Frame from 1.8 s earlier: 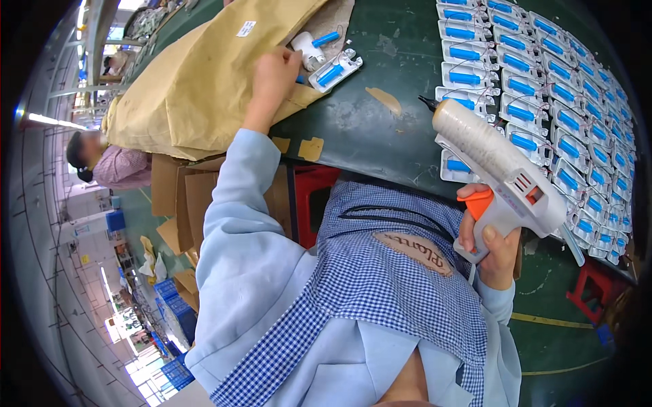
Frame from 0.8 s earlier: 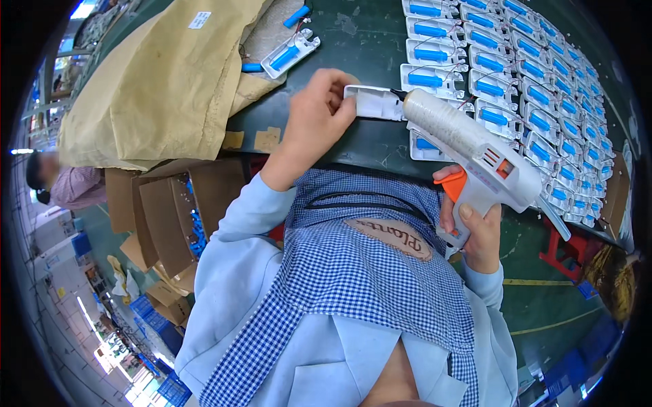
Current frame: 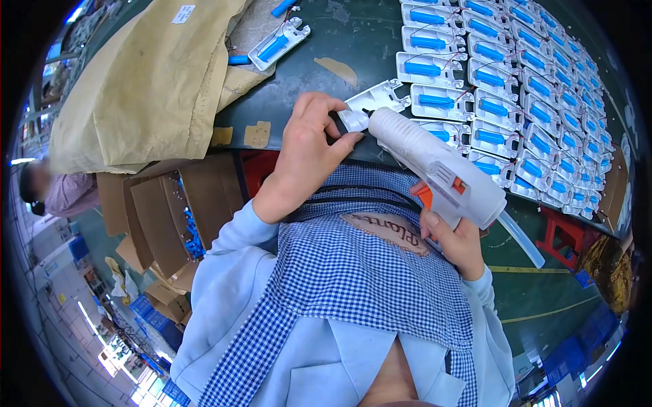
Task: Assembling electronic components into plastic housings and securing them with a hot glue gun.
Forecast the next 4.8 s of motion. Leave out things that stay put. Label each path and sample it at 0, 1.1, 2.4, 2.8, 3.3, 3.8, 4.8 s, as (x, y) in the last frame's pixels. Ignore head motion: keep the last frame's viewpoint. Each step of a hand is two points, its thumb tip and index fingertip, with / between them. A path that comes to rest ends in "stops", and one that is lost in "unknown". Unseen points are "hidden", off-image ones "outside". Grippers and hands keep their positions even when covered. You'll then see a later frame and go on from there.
white hot glue gun: (440, 170) (425, 166) (430, 169) (438, 171) (439, 172) (438, 178) (426, 172)
white housing with blue battery: (277, 46) (277, 46) (277, 46) (335, 47) (348, 73) (358, 85) (358, 85)
large tan woven sack: (143, 97) (129, 60) (133, 68) stops
left hand: (350, 135)/(343, 105) (177, 11)/(167, 10) (292, 43)/(291, 28) (325, 61)/(329, 51) (333, 82)/(340, 63) (335, 78)/(347, 49) (288, 45)/(293, 45)
right hand: (427, 217)/(422, 198) (419, 210)/(418, 178) (419, 218)/(417, 183) (423, 221)/(425, 181) (424, 224)/(427, 184) (425, 226)/(430, 186) (415, 218)/(412, 189)

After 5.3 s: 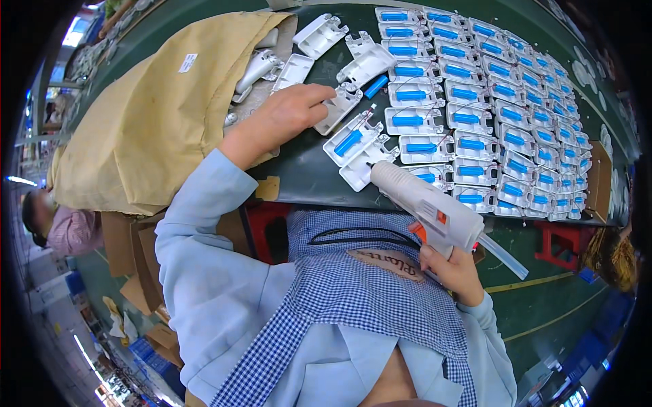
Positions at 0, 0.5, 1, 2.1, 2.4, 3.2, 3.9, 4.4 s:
white hot glue gun: (430, 209) (431, 206) (431, 205) (418, 201) (416, 204) (438, 202) (461, 196) (403, 73)
white plastic housing: (366, 66) (377, 60) (322, 76) (322, 95) stops
white plastic housing: hidden hidden hidden hidden (269, 69) (313, 74) (309, 77) (307, 79)
blue cylindrical battery: (376, 86) (376, 86) (376, 86) (376, 86) (376, 86) (376, 86) (358, 54) (277, 87)
left hand: (315, 117)/(318, 110) (365, 61)/(374, 36) (306, 84)/(324, 81) (284, 70)/(292, 67) (245, 70)/(246, 67) (310, 91)/(303, 67) (352, 61)/(353, 32) (272, 68)/(266, 68)
right hand: (422, 253)/(423, 218) (422, 251)/(423, 216) (424, 250)/(424, 216) (415, 242)/(411, 219) (413, 246)/(405, 226) (430, 249)/(424, 232) (450, 246)/(446, 221) (411, 121)/(402, 119)

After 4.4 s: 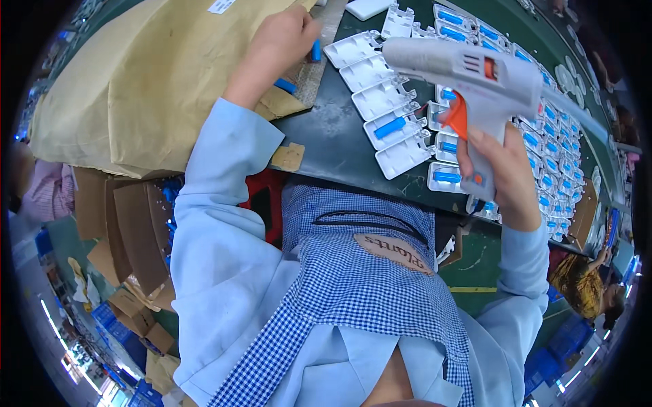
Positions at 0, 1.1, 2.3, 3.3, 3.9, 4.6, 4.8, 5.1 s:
white hot glue gun: (474, 79) (439, 57) (455, 66) (442, 51) (452, 64) (450, 91) (453, 89) (456, 91)
blue cylindrical battery: (316, 49) (312, 62) (355, 49) stops
blue cylindrical battery: (285, 85) (285, 85) hidden (287, 85) (288, 85) (318, 108) (312, 101) (316, 98)
left hand: (314, 28)/(304, 26) (313, 67)/(309, 52) (359, 37)/(351, 38) (273, 89)/(285, 78) (291, 90)/(288, 79) (307, 102)/(311, 101) (301, 91)/(321, 84) (323, 135)/(320, 77)
right hand: (473, 126)/(456, 119) (442, 96)/(432, 102) (456, 106)/(442, 108) (444, 88)/(428, 89) (454, 102)/(443, 109) (451, 133)/(441, 136) (452, 131)/(442, 139) (456, 132)/(444, 137)

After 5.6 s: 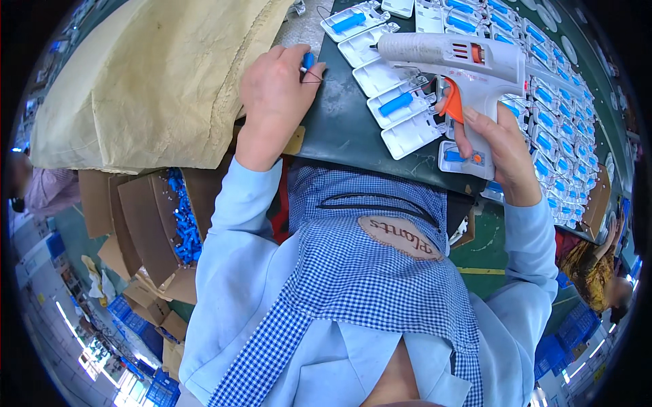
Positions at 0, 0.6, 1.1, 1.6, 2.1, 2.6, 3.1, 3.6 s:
white hot glue gun: (464, 64) (475, 70) (479, 72) (468, 60) (472, 72) (462, 71) (484, 79) (481, 75)
blue cylindrical battery: (308, 63) (372, 39) (375, 45) (368, 47) stops
left hand: (320, 67)/(306, 54) (381, 26)/(374, 25) (375, 34)/(377, 33) (350, 47)/(351, 37) (346, 51)/(349, 36) (133, 189)/(132, 187) (239, 178)/(227, 162) (194, 211)/(187, 195)
right hand: (466, 109)/(445, 108) (476, 115)/(455, 111) (478, 117)/(460, 112) (467, 101)/(454, 109) (469, 113)/(453, 120) (492, 112)/(466, 97) (491, 128)/(462, 118) (488, 123)/(457, 110)

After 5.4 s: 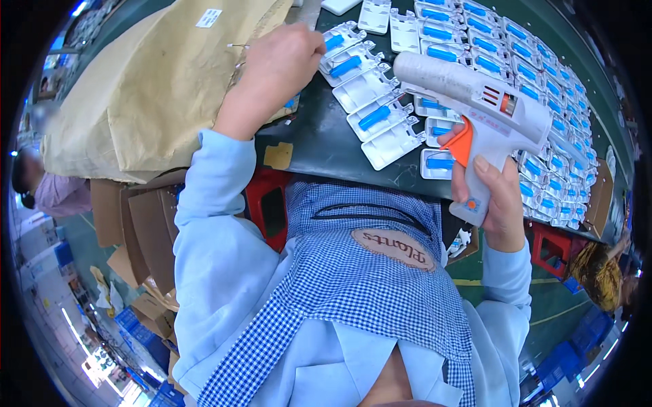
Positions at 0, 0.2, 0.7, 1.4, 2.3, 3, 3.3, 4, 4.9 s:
white hot glue gun: (484, 104) (481, 111) (464, 126) (436, 138) (428, 121) (453, 128) (460, 128) (465, 121) (448, 112)
white plastic housing: (348, 65) (352, 65) (355, 64) (315, 19) (575, 130) hidden hidden hidden hidden
white plastic housing: (339, 40) (340, 40) (340, 40) outside (569, 97) hidden hidden hidden hidden
blue cylindrical battery: (332, 43) (333, 43) (334, 43) (451, 49) (573, 99) hidden hidden hidden hidden
blue cylindrical battery: (345, 66) (348, 66) (350, 64) (464, 79) (573, 127) hidden hidden hidden hidden
handful of blue batteries: (287, 100) (290, 79) stops
blue cylindrical battery: hidden hidden hidden hidden hidden hidden (294, 55) (303, 19) (341, 72)
left hand: (315, 51)/(316, 47) (316, 69)/(323, 62) (321, 67)/(325, 61) (271, 14)/(272, 11) (558, 101)/(560, 102) outside (301, 72)/(287, 67) (304, 26)/(303, 8) (341, 75)/(347, 61)
right hand: (483, 157)/(455, 137) (477, 162)/(451, 142) (455, 176)/(441, 153) (422, 183)/(412, 180) (420, 171)/(402, 143) (438, 175)/(430, 164) (448, 171)/(435, 157) (457, 172)/(443, 160) (449, 164)/(443, 165)

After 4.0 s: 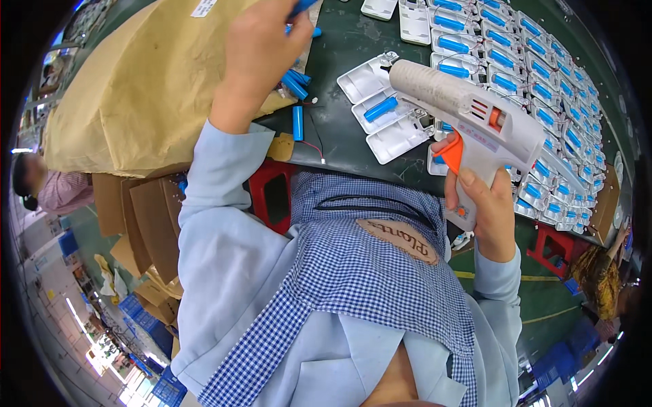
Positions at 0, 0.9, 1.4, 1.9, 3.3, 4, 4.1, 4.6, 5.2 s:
white hot glue gun: (474, 117) (457, 106) (467, 112) (469, 114) (474, 111) (494, 148) (495, 177) (475, 193) (468, 205)
blue cylindrical battery: (303, 6) (345, 61) (356, 75) (364, 78) (364, 78) (364, 78) (364, 78) (364, 78) hidden
blue cylindrical battery: hidden hidden hidden hidden hidden (309, 60) (326, 119) (358, 129) (394, 140)
left hand: (305, 13)/outside (345, 64)/(351, 49) (364, 57)/(367, 50) (364, 54)/(365, 48) outside (302, 76)/(289, 76) (320, 136)/(303, 130) (333, 157)/(348, 146) (395, 129)/(403, 126)
right hand: (464, 170)/(450, 155) (456, 161)/(450, 161) (464, 164)/(450, 155) (464, 165)/(451, 156) (468, 169)/(454, 144) (487, 206)/(473, 171) (490, 227)/(479, 189) (462, 240)/(458, 222) (455, 248)/(453, 216)

